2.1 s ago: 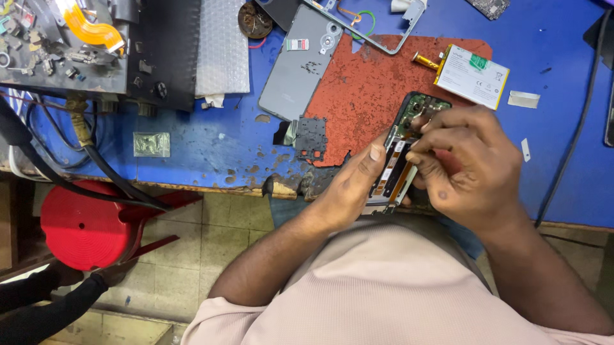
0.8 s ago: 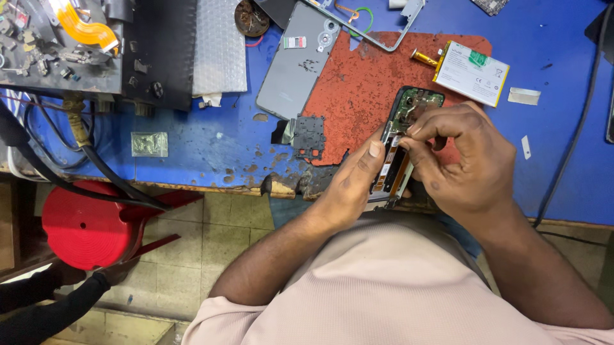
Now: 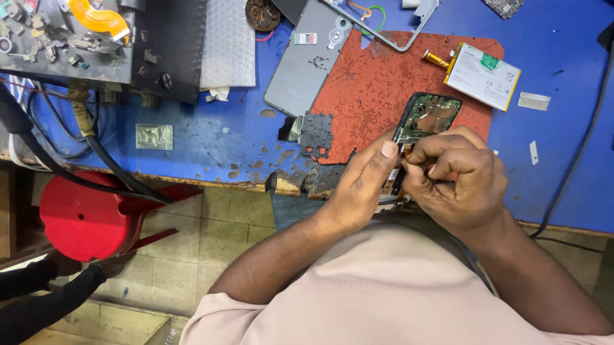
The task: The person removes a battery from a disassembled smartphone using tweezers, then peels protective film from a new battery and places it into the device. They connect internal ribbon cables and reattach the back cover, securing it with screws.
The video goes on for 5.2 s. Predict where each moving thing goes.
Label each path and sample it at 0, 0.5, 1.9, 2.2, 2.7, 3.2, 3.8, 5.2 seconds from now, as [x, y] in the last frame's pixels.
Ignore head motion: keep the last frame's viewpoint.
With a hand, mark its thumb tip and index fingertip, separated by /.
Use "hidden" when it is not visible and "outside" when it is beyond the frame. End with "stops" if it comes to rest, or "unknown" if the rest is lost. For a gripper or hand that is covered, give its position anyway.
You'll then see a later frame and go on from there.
smartphone chassis with green circuit board: [411, 146] [410, 145] [399, 145] [393, 144] [384, 137] [379, 131] [374, 125] [393, 132]
left hand: [388, 145]/[420, 133] [384, 146]/[414, 131] [366, 133]/[404, 133] [360, 133]/[406, 128] [348, 124]/[402, 117] [345, 124]/[394, 105] [372, 139]/[382, 110] [382, 193]/[391, 111]
right hand: [401, 160]/[443, 162] [396, 165]/[434, 168] [384, 211]/[404, 208] [382, 241]/[399, 236] [385, 253]/[398, 248] [400, 249]/[416, 246] [562, 144]/[565, 139] [403, 168]/[401, 162]

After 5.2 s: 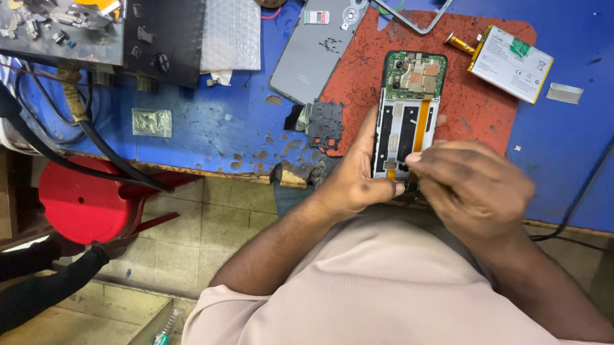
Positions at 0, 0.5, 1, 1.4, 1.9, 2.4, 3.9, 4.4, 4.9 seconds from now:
smartphone chassis with green circuit board: [408, 123] [405, 121] [408, 122] [410, 121] [401, 119] [393, 102] [386, 114] stops
small thin metal blade: hidden [391, 164] [390, 166] [396, 167] [485, 145] [490, 134] stops
left hand: [393, 189]/[407, 99] [390, 185]/[405, 97] [397, 186]/[396, 88] [394, 192]/[389, 87] [360, 137]/[400, 91] [379, 147]/[371, 70] [399, 162]/[364, 77] [391, 160]/[378, 87] [395, 161]/[366, 81]
right hand: [418, 162]/[418, 156] [402, 174]/[405, 167] [398, 181]/[402, 164] [411, 181]/[410, 165] [499, 139]/[505, 140] [398, 207]/[429, 161] [396, 205]/[412, 163] [408, 175]/[417, 163] [409, 178]/[413, 160]

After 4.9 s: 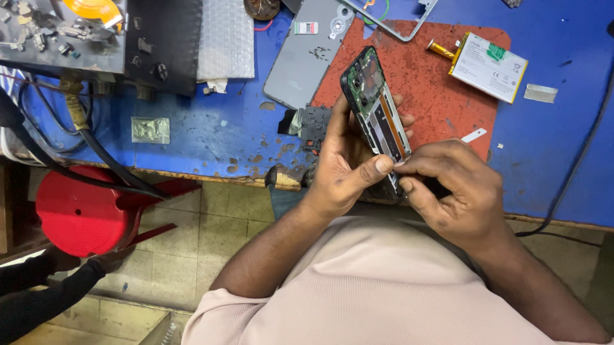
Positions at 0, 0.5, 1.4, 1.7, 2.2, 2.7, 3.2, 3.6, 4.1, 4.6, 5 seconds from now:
smartphone chassis with green circuit board: [378, 119] [392, 116] [420, 124] [436, 168] [412, 117] [422, 121] [435, 106] [469, 106] [473, 122] [470, 121] [473, 130]
phone display panel with orange flex cable: hidden hidden [420, 122] [438, 169] [412, 117] [421, 121] [434, 106] [473, 107] [479, 122] [476, 122] [479, 132]
small thin metal blade: [473, 136] [473, 136] [473, 136] [473, 136] [473, 136] [473, 136] [468, 138] [490, 123] [526, 98] [524, 103] [523, 108]
left hand: [386, 161]/[357, 88] [402, 148]/[360, 75] [387, 139]/[338, 60] [426, 197]/[447, 119] [430, 161]/[400, 72] [433, 164]/[412, 79] [457, 150]/[429, 56] [459, 142]/[488, 59] [459, 142]/[502, 82] [462, 140]/[488, 86] [459, 147]/[490, 96]
right hand: [401, 178]/[403, 161] [408, 185]/[414, 158] [502, 146]/[460, 138] [528, 136]/[456, 143] [610, 130]/outside [592, 138]/[599, 131] [474, 142]/[477, 128] [536, 115]/[563, 115] [530, 105]/[544, 104] [517, 109]/[528, 113] [527, 125]/[544, 111]

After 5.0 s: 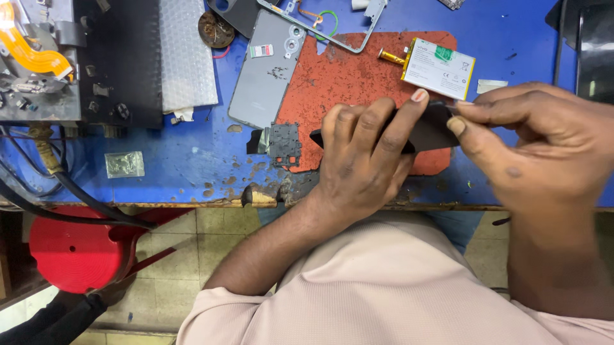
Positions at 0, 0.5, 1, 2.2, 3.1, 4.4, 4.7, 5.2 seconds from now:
smartphone chassis with green circuit board: [413, 132] [413, 148] [414, 153] [403, 159] [404, 167] [393, 170] [385, 170] [380, 169]
phone display panel with orange flex cable: [418, 134] [423, 160] [420, 164] [406, 168] [407, 176] [394, 187] [386, 188] [381, 189]
small thin metal blade: [451, 107] [449, 138] [445, 148] [433, 162] [428, 176] [403, 178] [394, 177] [387, 176]
left hand: [408, 148]/[415, 101] [445, 181]/[422, 137] [446, 186]/[418, 147] [443, 174]/[403, 154] [435, 173]/[401, 159] [437, 187]/[391, 168] [434, 184]/[382, 176] [430, 189]/[372, 177]
right hand: [460, 123]/[471, 108] [460, 149]/[463, 130] [459, 158]/[459, 138] [439, 174]/[447, 157] [430, 183]/[448, 178] [439, 185]/[432, 172] [428, 189]/[424, 178] [418, 184]/[416, 181]

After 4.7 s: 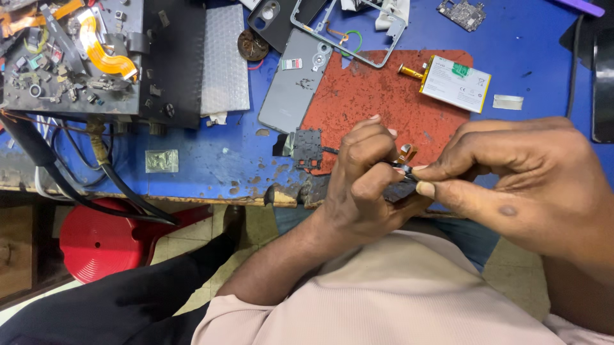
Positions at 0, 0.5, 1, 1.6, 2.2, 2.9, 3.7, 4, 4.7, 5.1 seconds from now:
smartphone chassis with green circuit board: [399, 171] [394, 170] [390, 167] [387, 165] [387, 147] [383, 143] [381, 139] [370, 126] [349, 119] [329, 143]
phone display panel with orange flex cable: [399, 187] [394, 187] [390, 179] [387, 177] [395, 161] [389, 160] [380, 160] [373, 146] [362, 136] [374, 137]
small thin metal blade: [406, 170] [399, 169] hidden hidden hidden hidden [415, 152] [413, 135] hidden hidden
left hand: [443, 187]/[396, 173] [439, 192]/[388, 173] [434, 187]/[373, 161] [425, 180]/[367, 161] [409, 167]/[387, 150] [394, 157]/[377, 149] [387, 158]/[379, 147] [371, 177]/[373, 138] [349, 168]/[358, 114] [332, 159]/[292, 70]
right hand: [437, 190]/[433, 180] [428, 186]/[427, 183] [432, 180]/[433, 162] [433, 197]/[434, 181] [446, 176]/[428, 155] [462, 172]/[437, 156] [465, 153]/[438, 146] [455, 136]/[436, 129] [360, 192]/[378, 97] [378, 161]/[368, 128]

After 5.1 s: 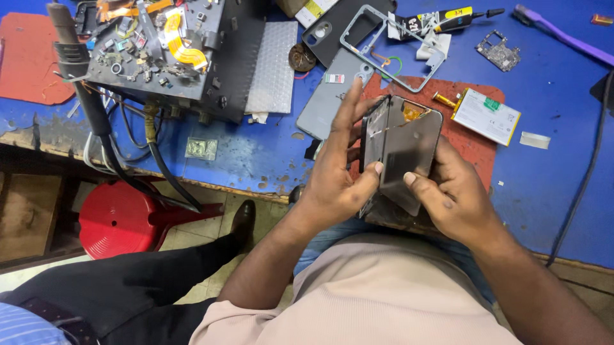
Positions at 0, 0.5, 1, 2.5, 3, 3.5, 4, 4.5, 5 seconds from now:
smartphone chassis with green circuit board: [374, 153] [369, 157] [390, 154] [376, 171] [330, 156] [311, 166] [298, 167] [313, 165] [327, 175]
phone display panel with orange flex cable: [411, 155] [413, 157] [411, 168] [433, 172] [547, 113] [596, 35] [528, 22] [528, 22] hidden
left hand: [372, 168]/[354, 83] [372, 167]/[367, 94] [414, 187]/[383, 147] [382, 154]/[376, 109] [335, 140]/[324, 95] [260, 130]/[302, 104] [244, 138]/[288, 108] [252, 134]/[299, 100] [273, 147]/[310, 114]
right hand: [410, 179]/[404, 146] [421, 171]/[416, 130] [420, 156]/[423, 121] [447, 144]/[459, 125] [563, 87]/[572, 72] [613, 18]/outside [554, 52]/[570, 49] [445, 177]/[452, 168] [479, 166]/[484, 167]

